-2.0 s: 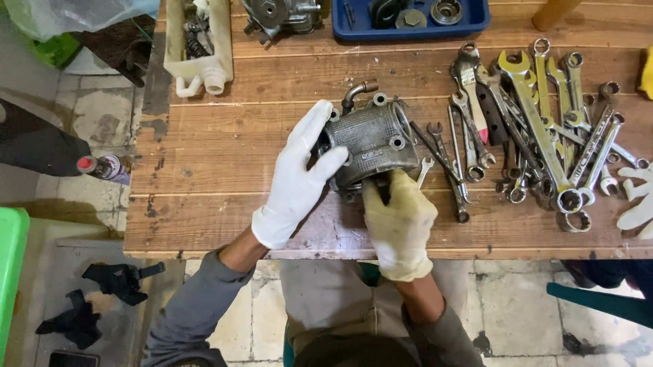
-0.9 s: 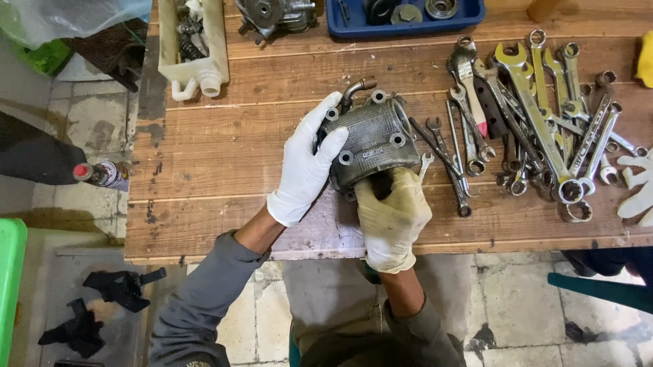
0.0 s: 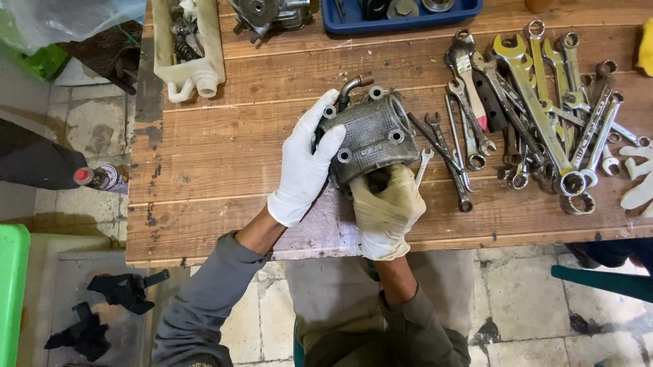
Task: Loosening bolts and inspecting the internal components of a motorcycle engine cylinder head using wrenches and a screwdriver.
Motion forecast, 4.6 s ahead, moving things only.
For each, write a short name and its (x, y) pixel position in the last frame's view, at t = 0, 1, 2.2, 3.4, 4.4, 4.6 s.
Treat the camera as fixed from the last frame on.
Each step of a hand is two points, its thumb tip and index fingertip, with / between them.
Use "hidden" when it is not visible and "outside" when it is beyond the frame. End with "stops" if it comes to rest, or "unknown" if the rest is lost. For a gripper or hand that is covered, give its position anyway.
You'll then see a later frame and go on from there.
grey metal cylinder head: (369, 138) (353, 144) (346, 144) stops
left hand: (344, 127)/(333, 93) (339, 172)/(316, 137) (345, 167)/(345, 167) (350, 171)/(348, 184) (348, 169)/(349, 177) (349, 171)/(348, 178)
right hand: (364, 168)/(378, 181) (369, 126)/(364, 92) (368, 125)/(361, 95) stops

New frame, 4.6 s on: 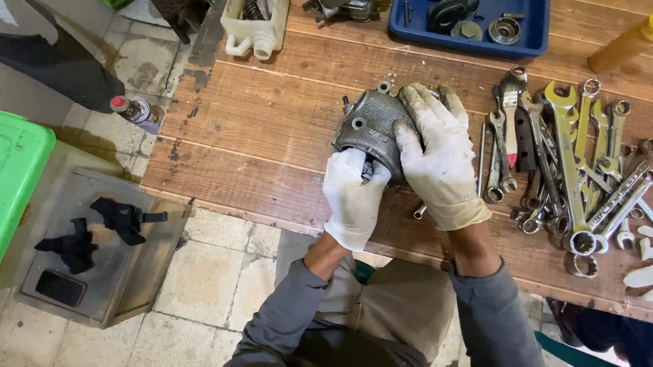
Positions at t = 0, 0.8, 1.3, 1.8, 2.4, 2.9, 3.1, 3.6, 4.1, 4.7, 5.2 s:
grey metal cylinder head: (375, 131) (386, 137) (387, 144) (386, 148) (379, 136) (376, 125) (377, 124) (376, 123) (369, 125) stops
long dark metal rod: hidden hidden (481, 166) (486, 169) (497, 220) (435, 184) (427, 179) (418, 182) (425, 175) (420, 176) (420, 180)
left hand: (371, 163)/(367, 169) (392, 129)/(403, 60) (399, 138)/(400, 100) (390, 189)/(385, 94) (388, 170)/(364, 85) (382, 159)/(361, 77) (384, 159)/(364, 80) (383, 157)/(365, 82) (384, 193)/(380, 167) (403, 178)/(416, 166) (411, 176)/(410, 173)
right hand: (399, 124)/(403, 92) (424, 143)/(441, 106) (563, 231)/(576, 206) (483, 199)/(495, 187) (497, 217)/(489, 217) (441, 223)/(451, 207) (433, 214)/(442, 202) (422, 220)/(430, 218) (433, 208)/(442, 197) (427, 212)/(436, 202) (414, 219)/(441, 201)

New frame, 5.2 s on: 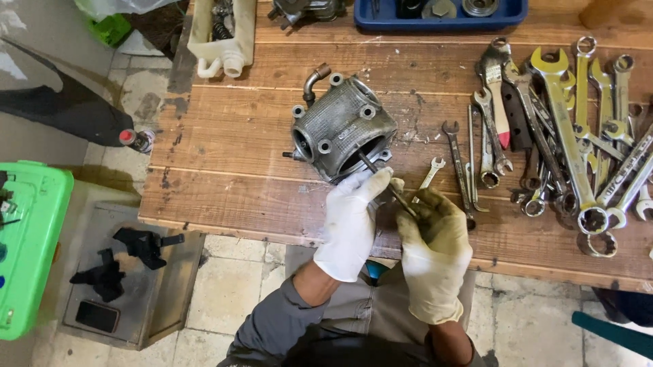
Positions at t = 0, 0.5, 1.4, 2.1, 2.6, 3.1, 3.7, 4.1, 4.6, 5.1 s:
long dark metal rod: (386, 182) (373, 184) (382, 183) (395, 195) (389, 196) (416, 207) (455, 234) (449, 224) (445, 213) (443, 215)
short steel camshaft: hidden hidden hidden (365, 155) (361, 159) (375, 164) (396, 165) (389, 150) (386, 143) (387, 140)
left hand: (390, 175)/(389, 172) (388, 179)/(396, 174) (354, 160)/(321, 103) (368, 160)/(317, 106) (371, 175)/(317, 108) (371, 171)/(317, 106) (400, 190)/(417, 164) (400, 172)/(415, 159) (403, 170)/(408, 144) (406, 171)/(408, 143)
right hand: (401, 218)/(427, 196) (412, 215)/(421, 230) (407, 208)/(405, 212) (422, 219)/(417, 240) (424, 225)/(416, 230) (463, 229)/(450, 248) (490, 260)/(462, 272) (481, 255)/(455, 265) (458, 247)/(461, 224) (464, 242)/(453, 236)

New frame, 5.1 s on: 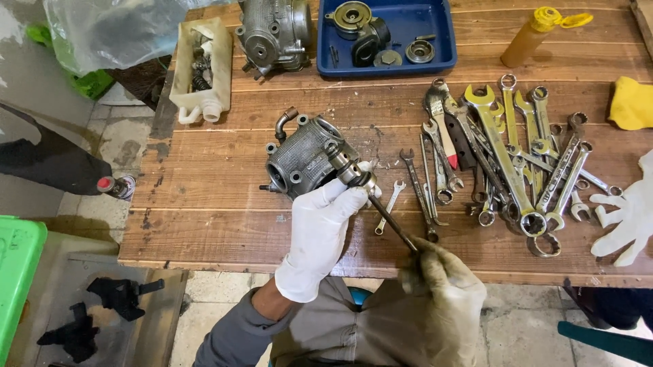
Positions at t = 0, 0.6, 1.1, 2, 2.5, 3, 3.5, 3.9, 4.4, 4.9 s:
grey metal cylinder head: (308, 158) (308, 158) (308, 158) (308, 158) (308, 158) (316, 167) (315, 167) (321, 164) (313, 172) (307, 181)
long dark metal rod: (393, 224) (392, 219) (414, 217) (411, 215) (404, 218) (405, 206) (404, 187) (404, 189) (397, 187) (397, 187)
short steel camshaft: (348, 167) (346, 165) (351, 123) (391, 57) (402, 38) stops
left hand: (364, 191)/(365, 168) (360, 186)/(362, 166) (373, 142)/(375, 137) (410, 30)/(407, 24) (400, 45)/(387, 45) (309, 149)/(325, 112) (309, 136)/(322, 106) (345, 186)/(318, 89) (290, 197)/(329, 114) (279, 205)/(324, 120)
right hand: (423, 251)/(415, 248) (426, 248)/(404, 245) (436, 250)/(438, 235) (428, 248)/(433, 235) (433, 245)/(433, 228) (417, 231)/(422, 222) (393, 229)/(400, 218) (390, 225)/(398, 214) (396, 218)/(401, 197) (338, 187)/(336, 167)

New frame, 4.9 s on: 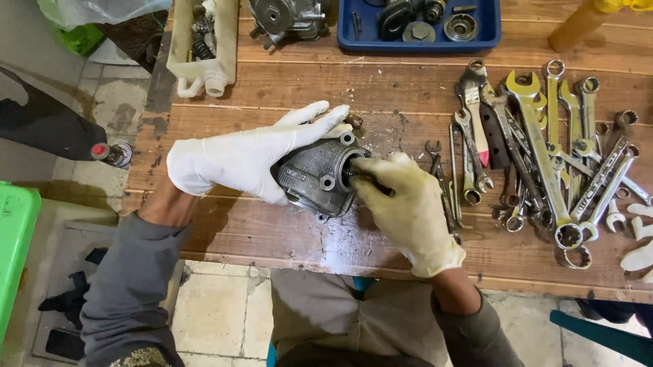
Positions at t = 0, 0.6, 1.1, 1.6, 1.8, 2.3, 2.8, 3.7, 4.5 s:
grey metal cylinder head: (319, 173) (320, 173) (321, 170) (320, 170) (323, 169) (348, 154) (335, 159) (335, 157) (329, 148)
small metal rocker arm: hidden (355, 172) (432, 70) outside outside stops
left hand: (289, 204)/(347, 110) (290, 205)/(344, 116) (295, 203)/(345, 122) (292, 192)/(342, 119) (288, 195)/(342, 113) (375, 186)/(327, 93) (295, 128)/(304, 100) (290, 138)/(279, 103) (270, 153)/(261, 117)
right hand: (356, 185)/(355, 162) (353, 170)/(362, 175) (447, 67)/(443, 74) outside (472, 5)/(467, 6) (417, 168)/(401, 143) (317, 227)/(378, 167) (334, 210)/(382, 139) (352, 193)/(369, 112)

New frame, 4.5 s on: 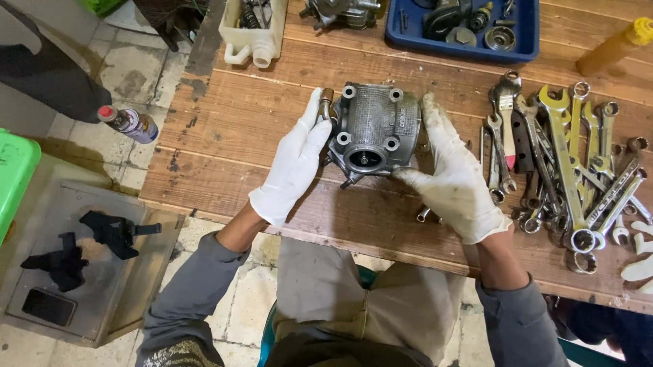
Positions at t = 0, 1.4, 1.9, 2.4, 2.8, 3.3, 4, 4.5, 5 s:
grey metal cylinder head: (373, 131) (381, 131) (383, 129) (377, 123) (376, 110) (375, 105) (374, 104) (376, 102) (364, 98)
long dark metal rod: (459, 186) (459, 186) (459, 186) (459, 186) (459, 186) (459, 186) (477, 192) (499, 234) (400, 139)
left hand: (326, 123)/(318, 89) (351, 159)/(319, 109) (386, 168)/(331, 112) (357, 155)/(341, 87) (340, 118)/(363, 67) (344, 112)/(365, 59) (342, 111)/(361, 55) (354, 97)/(351, 48) (342, 82)/(343, 43)
right hand: (397, 173)/(429, 97) (401, 167)/(415, 132) (400, 168)/(414, 137) (442, 198)/(447, 151) (521, 222)/(545, 184) (487, 234)/(504, 204) (465, 228)/(471, 211) (489, 222)/(490, 218) (406, 167)/(415, 155)

